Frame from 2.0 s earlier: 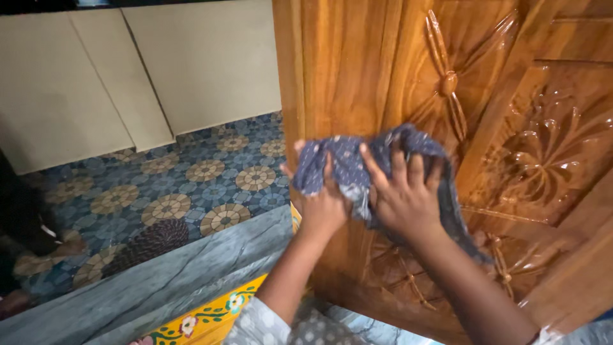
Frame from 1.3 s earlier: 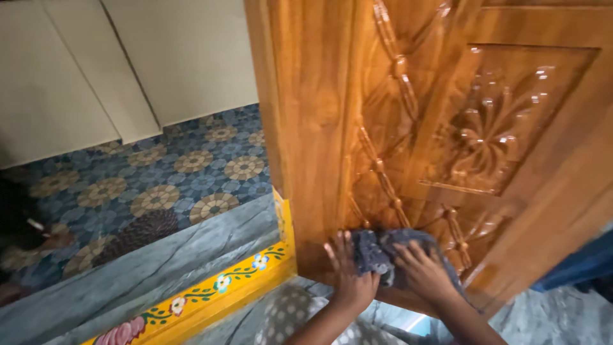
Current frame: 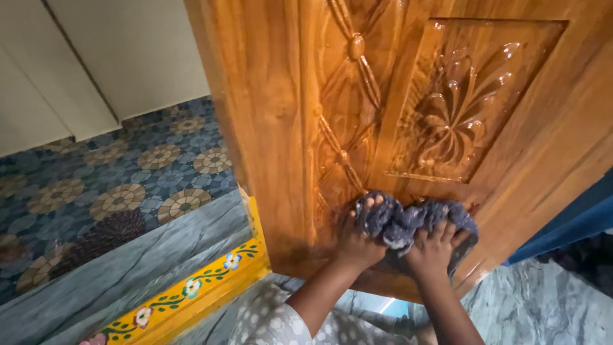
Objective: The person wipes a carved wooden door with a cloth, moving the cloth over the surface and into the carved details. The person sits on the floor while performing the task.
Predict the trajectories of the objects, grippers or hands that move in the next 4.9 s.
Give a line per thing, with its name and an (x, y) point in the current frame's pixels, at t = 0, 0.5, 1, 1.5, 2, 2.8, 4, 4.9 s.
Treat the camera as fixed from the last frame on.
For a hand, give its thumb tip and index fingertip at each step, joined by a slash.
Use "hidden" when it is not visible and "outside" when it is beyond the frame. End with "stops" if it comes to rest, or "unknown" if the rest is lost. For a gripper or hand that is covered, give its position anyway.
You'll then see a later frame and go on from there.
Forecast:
dark blue dotted cloth: (410, 222) (419, 243) (376, 225) (302, 217) (412, 240) (451, 218) (353, 238) (453, 106)
left hand: (390, 229)/(389, 206) (409, 261)/(402, 230) (343, 222)/(326, 197) (306, 217)/(279, 196) (397, 246)/(390, 222) (437, 229)/(443, 199) (331, 243)/(331, 217) (410, 134)/(394, 87)
right hand: (405, 233)/(422, 216) (418, 261)/(426, 247) (392, 232)/(409, 212) (311, 242)/(306, 218) (411, 240)/(428, 224) (448, 212)/(510, 222) (392, 245)/(389, 222) (433, 110)/(496, 65)

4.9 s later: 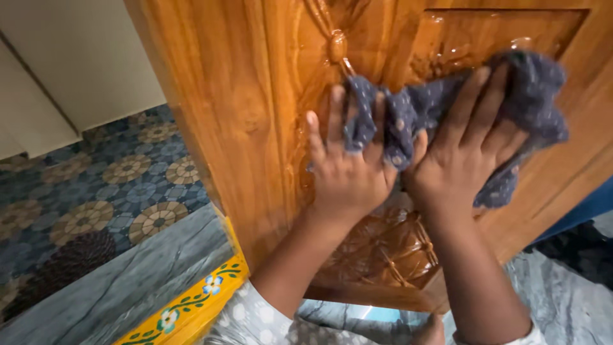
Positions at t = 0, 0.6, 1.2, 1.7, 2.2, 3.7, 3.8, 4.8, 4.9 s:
dark blue dotted cloth: (441, 115) (407, 213) (470, 223) (516, 89) (521, 138) (331, 212) (310, 213) (502, 235) (509, 230)
left hand: (397, 146)/(376, 98) (375, 225)/(367, 196) (402, 190)/(414, 172) (494, 95)/(544, 50) (512, 156)/(540, 129) (297, 215)/(265, 192) (281, 224)/(252, 202) (495, 259)/(511, 232) (501, 250)/(520, 224)
right hand: (419, 119)/(482, 69) (396, 222)/(442, 189) (538, 215)/(544, 194) (527, 95)/(583, 44) (527, 141)/(602, 113) (339, 211)/(344, 176) (307, 217)/(309, 186) (505, 237)/(566, 233) (514, 232)/(575, 229)

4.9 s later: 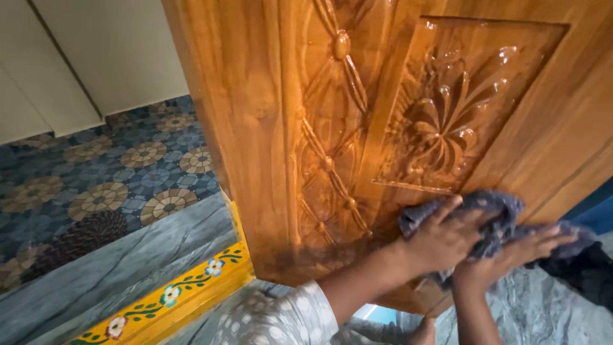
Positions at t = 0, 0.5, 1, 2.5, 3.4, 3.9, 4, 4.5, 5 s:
dark blue dotted cloth: (493, 228) (393, 174) (298, 192) (412, 207) (381, 264) (428, 165) (438, 102) (435, 68) (397, 195)
left hand: (484, 246)/(504, 222) (382, 178)/(368, 139) (274, 202)/(245, 180) (394, 212)/(393, 193) (367, 277)/(367, 268) (377, 171)/(373, 123) (398, 103)/(399, 41) (418, 76)/(427, 28) (382, 208)/(389, 188)
right hand: (498, 230)/(557, 230) (405, 170)/(446, 154) (294, 197)/(290, 167) (406, 206)/(445, 185) (381, 274)/(395, 252) (429, 178)/(484, 136) (447, 121)/(512, 42) (448, 67)/outside (394, 207)/(411, 181)

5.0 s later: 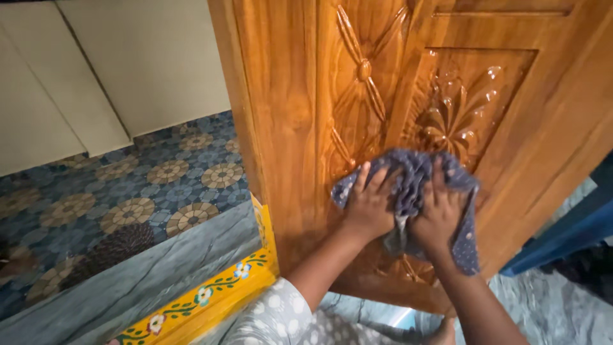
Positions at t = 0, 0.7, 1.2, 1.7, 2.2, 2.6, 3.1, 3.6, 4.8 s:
dark blue dotted cloth: (412, 187) (536, 154) (505, 94) (420, 104) (330, 177) (351, 232) (435, 219) (426, 260) (331, 218)
left hand: (399, 199)/(404, 181) (507, 178)/(526, 152) (475, 105)/(502, 72) (383, 116)/(391, 88) (307, 190)/(296, 165) (332, 247)/(317, 221) (410, 230)/(403, 215) (406, 266)/(407, 258) (312, 230)/(299, 210)
right hand: (410, 197)/(424, 173) (547, 170)/(573, 155) (494, 109)/(540, 70) (380, 105)/(407, 64) (306, 195)/(298, 161) (340, 244)/(327, 221) (431, 221)/(449, 201) (415, 264)/(432, 244) (313, 222)/(319, 192)

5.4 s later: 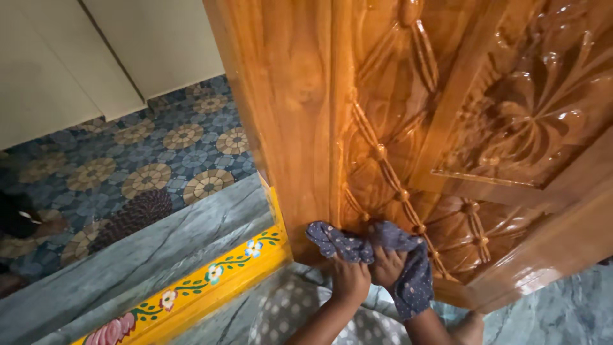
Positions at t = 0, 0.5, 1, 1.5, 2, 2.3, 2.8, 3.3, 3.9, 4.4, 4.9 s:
dark blue dotted cloth: (378, 249) (492, 263) (511, 240) (353, 191) (377, 202) (430, 209) (505, 243) (381, 195) (392, 214) (483, 262) (404, 209)
left hand: (366, 260)/(356, 245) (455, 274)/(454, 250) (468, 245)/(470, 209) (335, 200)/(318, 179) (357, 202)/(354, 177) (399, 231)/(389, 195) (460, 268)/(462, 226) (347, 196)/(315, 170) (397, 226)/(373, 184) (465, 289)/(460, 273) (377, 207)/(345, 171)
right hand: (369, 250)/(374, 231) (505, 254)/(543, 254) (499, 242)/(587, 254) (348, 198)/(352, 164) (361, 207)/(361, 176) (445, 206)/(458, 179) (538, 225)/outside (398, 182)/(415, 156) (386, 210)/(385, 185) (476, 244)/(516, 240) (402, 201)/(448, 192)

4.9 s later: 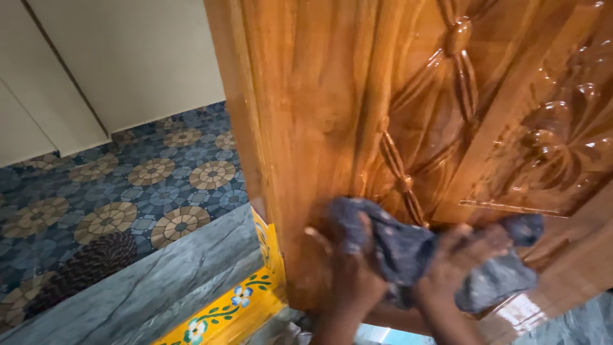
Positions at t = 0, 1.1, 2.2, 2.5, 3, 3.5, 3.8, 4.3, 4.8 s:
dark blue dotted cloth: (421, 251) (428, 287) outside outside outside (544, 261) (551, 284) outside outside
left hand: (394, 250)/(360, 213) (431, 294)/(418, 258) (474, 182)/(526, 127) outside outside (517, 263)/(527, 233) (534, 282)/(522, 263) outside outside
right hand: (411, 239)/(465, 231) (429, 288)/(440, 273) outside outside outside (538, 255)/(587, 214) (573, 280)/(579, 237) outside outside

